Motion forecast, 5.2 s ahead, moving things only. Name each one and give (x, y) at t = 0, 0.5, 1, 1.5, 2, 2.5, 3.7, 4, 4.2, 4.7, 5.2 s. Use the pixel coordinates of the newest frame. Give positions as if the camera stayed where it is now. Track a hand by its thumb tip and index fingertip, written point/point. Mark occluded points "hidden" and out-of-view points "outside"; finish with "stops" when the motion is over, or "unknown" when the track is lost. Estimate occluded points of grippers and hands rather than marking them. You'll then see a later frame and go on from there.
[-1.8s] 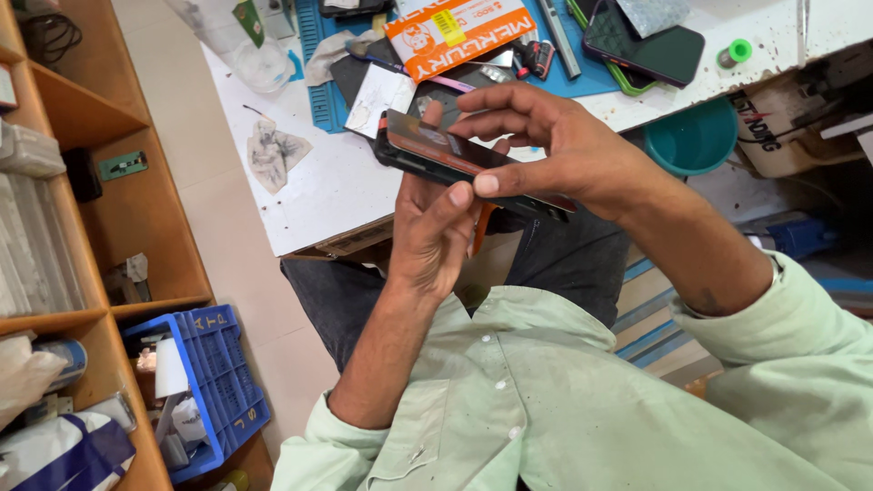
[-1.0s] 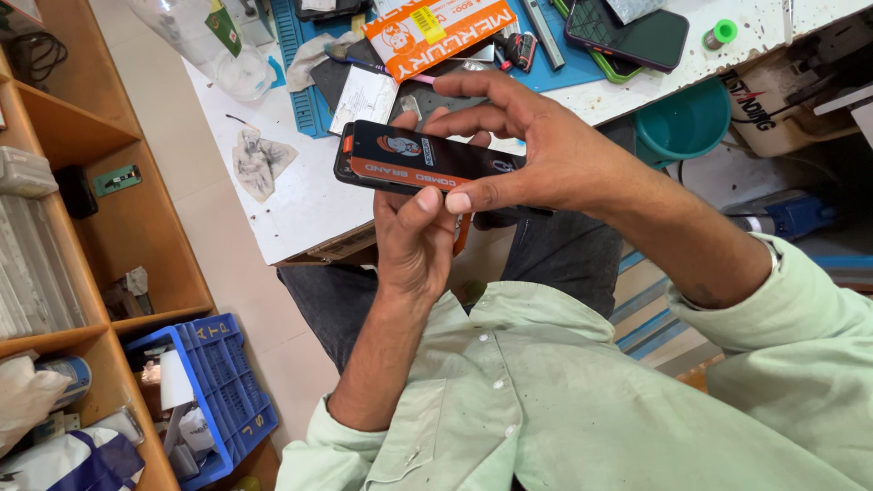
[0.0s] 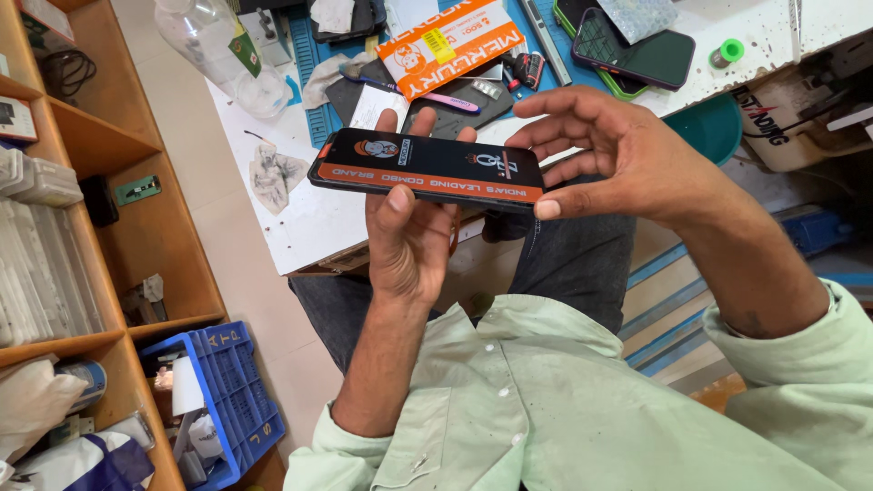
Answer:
opened smartphone with black and orange replacement screen: (428, 168) (427, 168) (424, 170) (432, 182) (435, 190) (452, 214) (445, 202) (425, 203) (427, 208) (445, 220) (444, 215)
left hand: (407, 192)/(391, 116) (412, 196)/(389, 115) (413, 199)/(385, 114) (420, 231)/(386, 114) (431, 234)/(406, 124) (449, 256)/(439, 125) (380, 170)/(455, 132) (366, 166)/(432, 135) (380, 164)/(442, 136) (400, 162)/(460, 153) (406, 170)/(458, 147)
right hand: (547, 214)/(518, 112) (542, 214)/(516, 108) (540, 227)/(513, 120) (551, 242)/(517, 184) (540, 267)/(506, 192) (488, 292)/(447, 220) (532, 211)/(506, 194) (520, 241)/(515, 225) (507, 259)/(500, 243) (510, 269)/(510, 258) (507, 262)/(508, 252)

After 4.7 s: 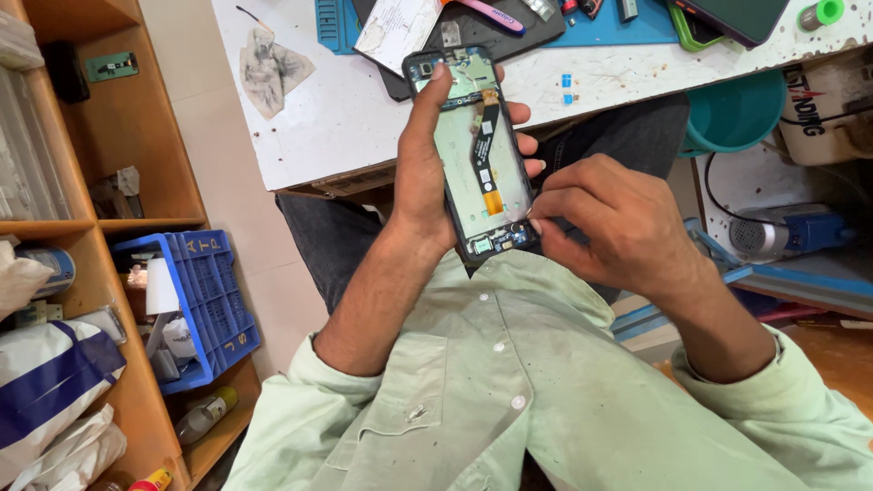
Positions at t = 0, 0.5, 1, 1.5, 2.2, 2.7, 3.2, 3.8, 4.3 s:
opened smartphone with black and orange replacement screen: (473, 154) (473, 148) (465, 131) (474, 138) (492, 150) (475, 147) (483, 153) (511, 188) (533, 199)
left hand: (433, 71)/(503, 75) (439, 83)/(504, 66) (393, 69)/(491, 48) (404, 81)/(491, 61) (408, 89)/(484, 69) (388, 98)/(500, 54) (442, 130)/(490, 33) (540, 205)/(525, 78) (566, 228)/(537, 96)
right hand: (538, 224)/(543, 211) (535, 215)/(541, 204) (509, 232)/(550, 146) (476, 238)/(497, 174) (557, 221)/(533, 195) (539, 225)/(582, 154) (479, 255)/(509, 182) (544, 145)/(560, 82) (587, 154)/(600, 116)

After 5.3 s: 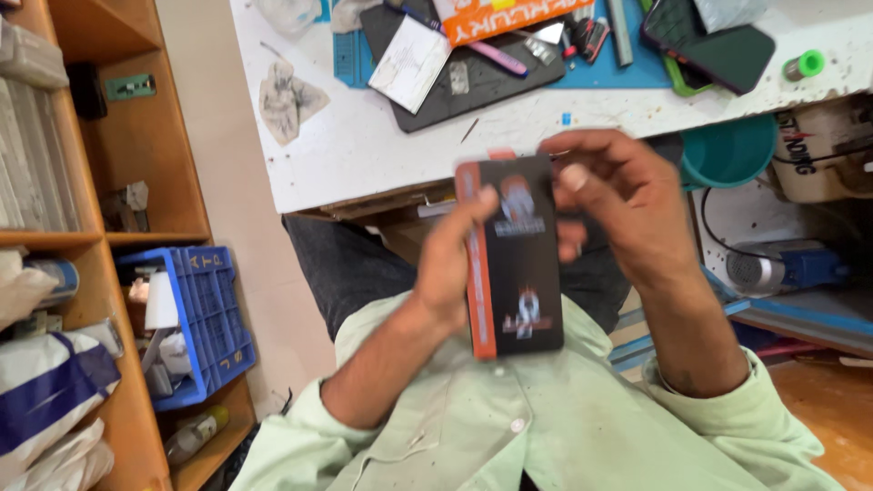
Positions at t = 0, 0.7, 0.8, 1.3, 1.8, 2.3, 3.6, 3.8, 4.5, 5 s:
opened smartphone with black and orange replacement screen: (511, 256) (444, 185) (444, 185) (468, 191) (463, 188) (473, 252) (552, 260) (549, 235) (483, 187) (441, 170)
left hand: (485, 188)/(549, 182) (407, 139)/(441, 90) (410, 138)/(446, 94) (431, 143)/(471, 115) (423, 145)/(475, 86) (453, 213)/(485, 182) (577, 287)/(583, 252) (545, 216)/(544, 191) (394, 160)/(461, 116) (387, 127)/(461, 88)
right hand: (568, 179)/(558, 159) (516, 234)/(512, 256) (517, 235)/(513, 257) (535, 216)/(516, 245) (507, 283)/(523, 281) (500, 353)/(535, 334) (611, 238)/(603, 233) (616, 211)/(605, 187) (535, 250)/(535, 210) (579, 238)/(576, 229)

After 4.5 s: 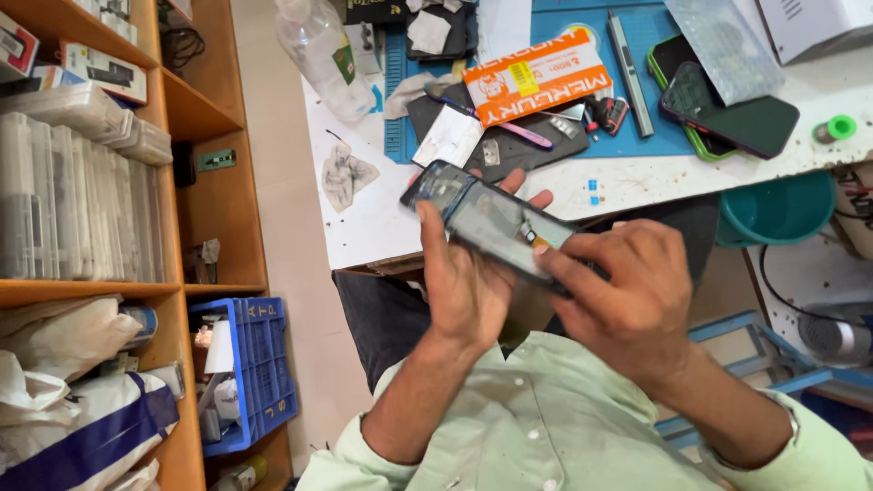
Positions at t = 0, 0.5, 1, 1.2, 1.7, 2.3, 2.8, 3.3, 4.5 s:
opened smartphone with black and orange replacement screen: (502, 229) (463, 214) (487, 237) (493, 245) (505, 254) (517, 270) (494, 236) (487, 222) (474, 215)
left hand: (423, 205)/(484, 168) (417, 178)/(482, 145) (437, 171)/(524, 170) (444, 172)/(530, 182) (461, 177)/(546, 202) (486, 187)/(564, 222) (465, 187)/(550, 221) (474, 195)/(544, 203) (465, 198)/(522, 196)
right hand: (552, 288)/(548, 251) (594, 278)/(591, 269) (545, 335)/(558, 285) (543, 347)/(550, 292) (556, 349)/(555, 314) (542, 336)/(547, 338) (580, 327)/(580, 300) (566, 292)/(579, 274) (562, 278)/(574, 270)

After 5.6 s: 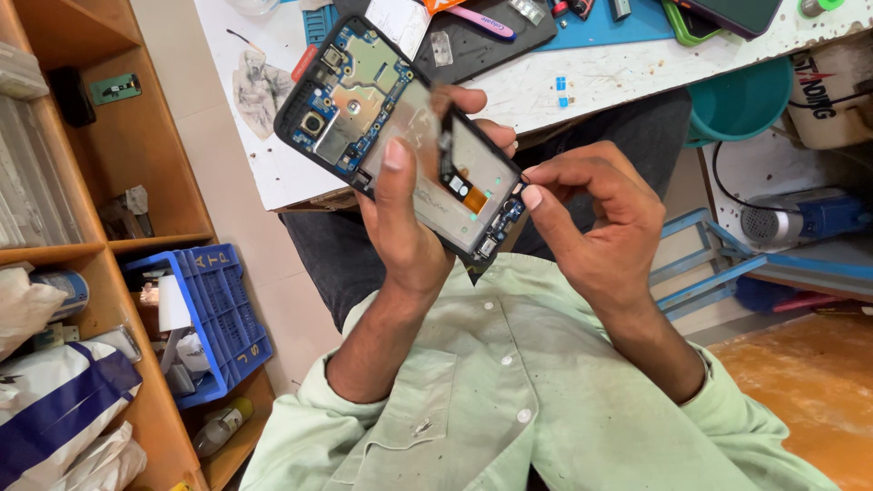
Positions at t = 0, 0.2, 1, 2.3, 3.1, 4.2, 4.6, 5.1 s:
opened smartphone with black and orange replacement screen: (406, 153) (407, 151) (399, 163) (480, 170) (469, 113) (465, 111) (461, 108) (439, 100)
left hand: (392, 151)/(452, 109) (377, 143)/(461, 109) (367, 169)/(450, 125) (448, 155)/(507, 119) (511, 231)/(524, 208) (532, 228)/(540, 199) (542, 224)/(540, 196) (539, 220)/(487, 158)
right hand: (530, 190)/(536, 174) (530, 191)/(543, 168) (517, 185)/(512, 173) (536, 197)/(555, 172) (571, 213)/(582, 203) (563, 200)/(567, 176) (561, 202)/(567, 180) (561, 217)/(572, 182)

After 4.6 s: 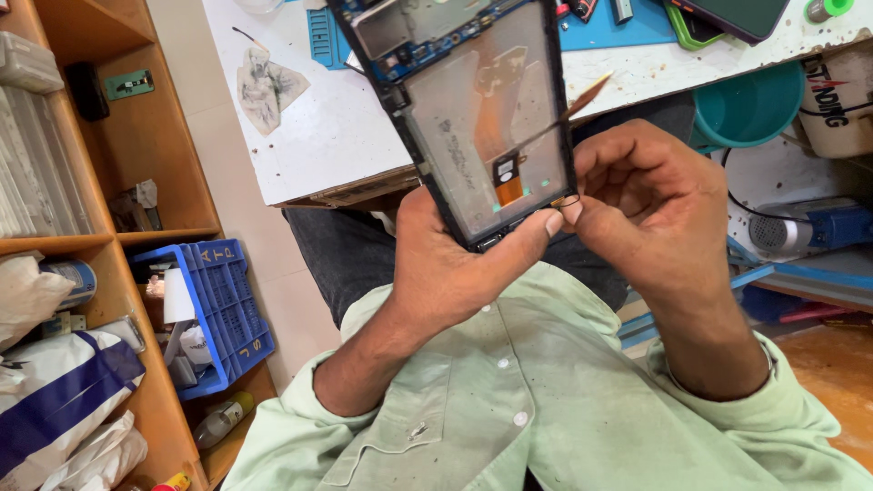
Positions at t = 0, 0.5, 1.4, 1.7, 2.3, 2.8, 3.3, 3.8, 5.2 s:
opened smartphone with black and orange replacement screen: (473, 104) (452, 95) (476, 108) (475, 107) (464, 109) (453, 105) (451, 95) (467, 102) (491, 112)
left hand: (551, 223)/(550, 195) (549, 220)/(498, 155) (539, 224)/(498, 154) (536, 218)/(497, 152) (541, 212)/(499, 148) (543, 213)/(497, 158) (529, 203)/(490, 147) (542, 207)/(492, 153) (491, 189)/(509, 135)
right hand: (571, 202)/(578, 180) (571, 217)/(583, 182) (569, 202)/(582, 169) (568, 193)/(580, 175) (581, 186)/(587, 167) (574, 178)/(589, 166) (566, 195)/(575, 183) (564, 195)/(582, 185) (568, 219)/(573, 184)

